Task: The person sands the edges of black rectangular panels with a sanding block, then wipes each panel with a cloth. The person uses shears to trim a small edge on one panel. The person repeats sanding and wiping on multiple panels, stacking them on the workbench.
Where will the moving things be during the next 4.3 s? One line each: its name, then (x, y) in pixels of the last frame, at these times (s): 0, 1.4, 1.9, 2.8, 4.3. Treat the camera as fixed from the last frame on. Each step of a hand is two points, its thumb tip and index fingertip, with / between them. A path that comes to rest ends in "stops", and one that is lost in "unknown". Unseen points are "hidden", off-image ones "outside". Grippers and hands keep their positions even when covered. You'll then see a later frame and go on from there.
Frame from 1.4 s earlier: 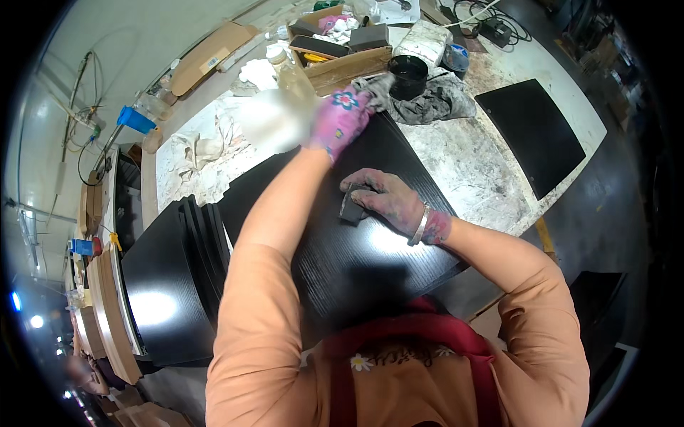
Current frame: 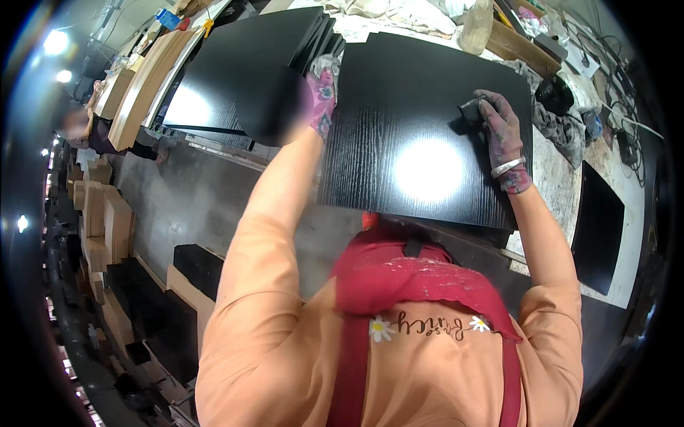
small dark sanding block: (471, 112) (468, 109) (467, 104) (480, 102) (494, 172)
grey wiping cloth: (325, 68) (313, 144) (310, 169) (355, 188) hidden
left hand: (328, 71)/(318, 71) (324, 162)/(301, 142) (307, 149)/(294, 139) (385, 213)/(390, 185) (439, 38)/(423, 36)
right hand: (480, 103)/(476, 93) (474, 97)/(471, 89) (474, 94)/(470, 86) (496, 93)/(484, 87) (509, 176)/(500, 157)

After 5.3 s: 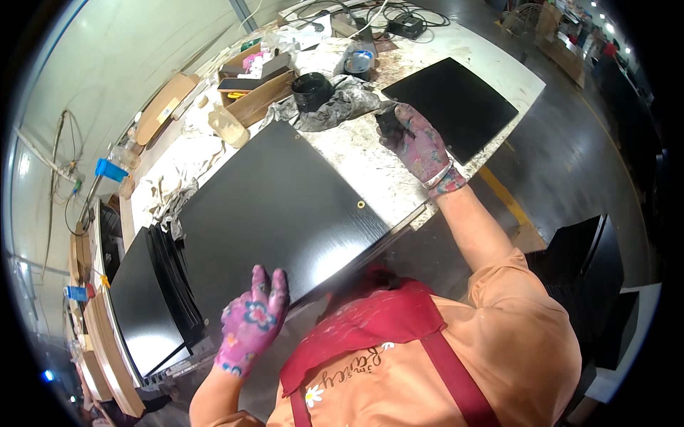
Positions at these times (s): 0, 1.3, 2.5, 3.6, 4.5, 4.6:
small dark sanding block: (389, 123) (299, 142) (261, 169) (360, 187) (429, 231) (434, 234)
black rectangular panel: (278, 222) (265, 212) stops
orange and yellow handled shears: (236, 94) (236, 94) (238, 84) (407, 229) (454, 282) (472, 286)
left hand: (278, 312)/(277, 270) (293, 150)/(295, 149) (256, 168)/(260, 165) (355, 199)/(354, 177) (420, 242)/(429, 217) (424, 239)/(436, 215)
right hand: (403, 113)/(393, 110) (308, 138)/(297, 132) (253, 82)/(252, 83) (389, 246)/(414, 227) (435, 283)/(453, 278) (448, 293)/(461, 281)

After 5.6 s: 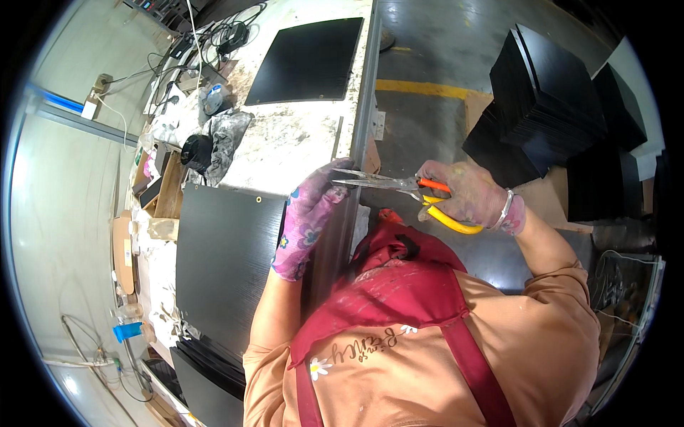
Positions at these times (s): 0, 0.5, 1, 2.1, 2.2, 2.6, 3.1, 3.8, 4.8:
small dark sanding block: (345, 179) (360, 185) (363, 201) (355, 202) (339, 196) (292, 198) (218, 265) (228, 266) (224, 276)
orange and yellow handled shears: (415, 189) (423, 200) (422, 188) (455, 174) (466, 179) (431, 151) (271, 117) (283, 133) (156, 203)
left hand: (340, 190)/(346, 164) (360, 193)/(358, 168) (350, 210)/(356, 188) (352, 213)/(358, 189) (337, 210)/(335, 185) (294, 209)/(279, 192) (219, 263)/(217, 258) (230, 267)/(222, 262) (228, 276)/(219, 273)
right hand: (418, 217)/(428, 186) (432, 224)/(434, 197) (436, 213)/(429, 166) (462, 189)/(465, 174) (469, 189)/(477, 170) (436, 169)/(443, 148) (281, 124)/(261, 99) (290, 134)/(280, 122) (159, 179)/(156, 184)

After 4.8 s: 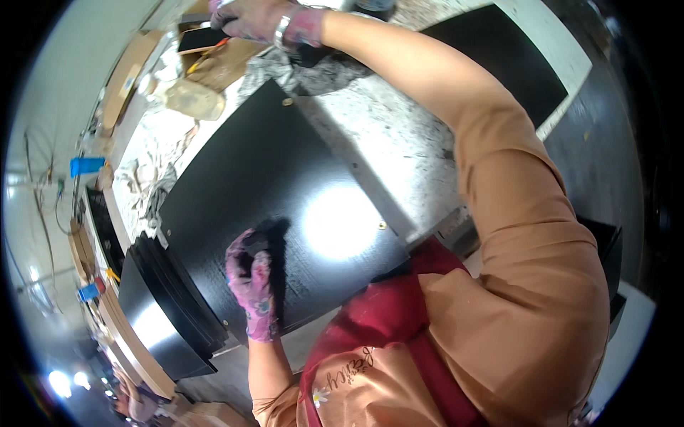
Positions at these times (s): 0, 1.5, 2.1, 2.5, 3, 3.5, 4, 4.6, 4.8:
small dark sanding block: (254, 244) (245, 152) (157, 165) (158, 185) (156, 185) (201, 111) (300, 43) (297, 79) (323, 105)
left hand: (260, 250)/(247, 233) (278, 241)/(268, 217) (246, 223)/(227, 201) (241, 224)/(223, 202) (234, 226)/(213, 203) (227, 233)/(210, 211) (222, 234)/(209, 211) (214, 232)/(204, 210) (212, 230)/(202, 208)
right hand: (234, 33)/(224, 33) (254, 156)/(242, 132) (148, 162)/(151, 158) (149, 190)/(152, 176) (155, 190)/(155, 177) (203, 117)/(208, 112) (293, 47)/(295, 36) (295, 75)/(284, 68) (318, 105)/(308, 97)

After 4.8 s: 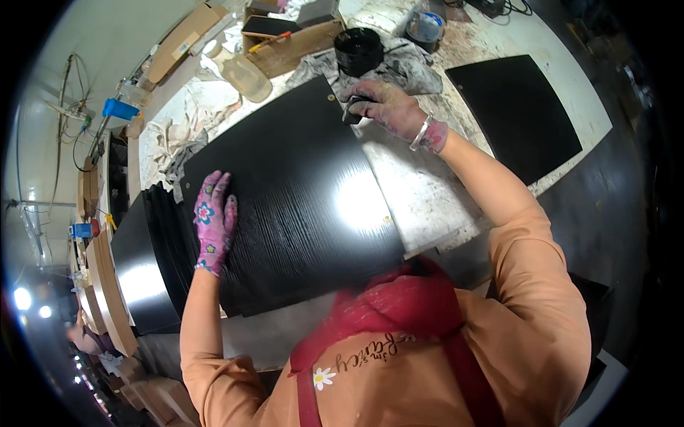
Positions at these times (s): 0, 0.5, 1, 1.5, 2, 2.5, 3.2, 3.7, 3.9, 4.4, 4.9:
small dark sanding block: (356, 109) (409, 226) (434, 274) (421, 272) (416, 252) (300, 296) (354, 299) (434, 251) (450, 246) (213, 230) (201, 306)
left hand: (230, 198)/(227, 176) (229, 194)/(225, 173) (247, 206)/(239, 178) (251, 230)/(249, 200) (247, 220)/(248, 196) (250, 224)/(248, 198) (245, 219)/(246, 196) (243, 220)/(245, 198) (241, 221)/(243, 198) (294, 248)/(274, 220) (289, 246)/(271, 218)
right hand: (352, 108)/(345, 100) (412, 231)/(401, 216) (445, 284)/(441, 261) (433, 281)/(434, 254) (409, 255)/(426, 243) (297, 295)/(301, 286) (346, 303)/(357, 292) (425, 250)/(442, 239) (456, 252)/(457, 229) (212, 239)/(201, 214) (209, 311)/(205, 311)

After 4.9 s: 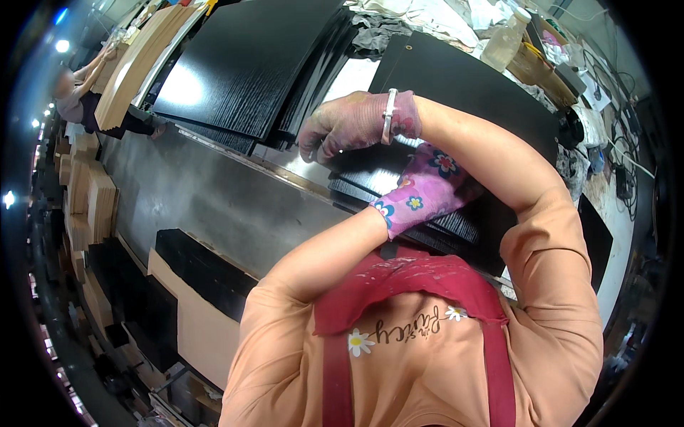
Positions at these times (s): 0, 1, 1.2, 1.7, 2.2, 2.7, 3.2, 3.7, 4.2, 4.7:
small dark sanding block: (315, 147) hidden hidden (373, 64) (392, 25) (400, 13) (436, 5) (574, 217) (538, 275) (527, 262)
black rectangular panel: (449, 139) (449, 139) (449, 139) (449, 139) (449, 139) (449, 139) (449, 139) (430, 157) (442, 154) (432, 127)
left hand: (476, 192)/(478, 157) (473, 197)/(472, 167) (473, 197)/(473, 167) (466, 198)/(476, 166) (463, 199)/(475, 167) (468, 197)/(477, 166) (455, 176)/(471, 146) (397, 24)/(391, 21) (412, 35)/(408, 38) (398, 12)/(400, 17)
right hand: (326, 162)/(308, 156) (329, 163)/(314, 162) (332, 153)/(312, 152) (378, 73)/(365, 72) (397, 34)/(381, 30) (402, 18)/(397, 11) (435, 4)/outside (584, 217)/(578, 202) (544, 281)/(547, 267) (535, 268)/(536, 251)

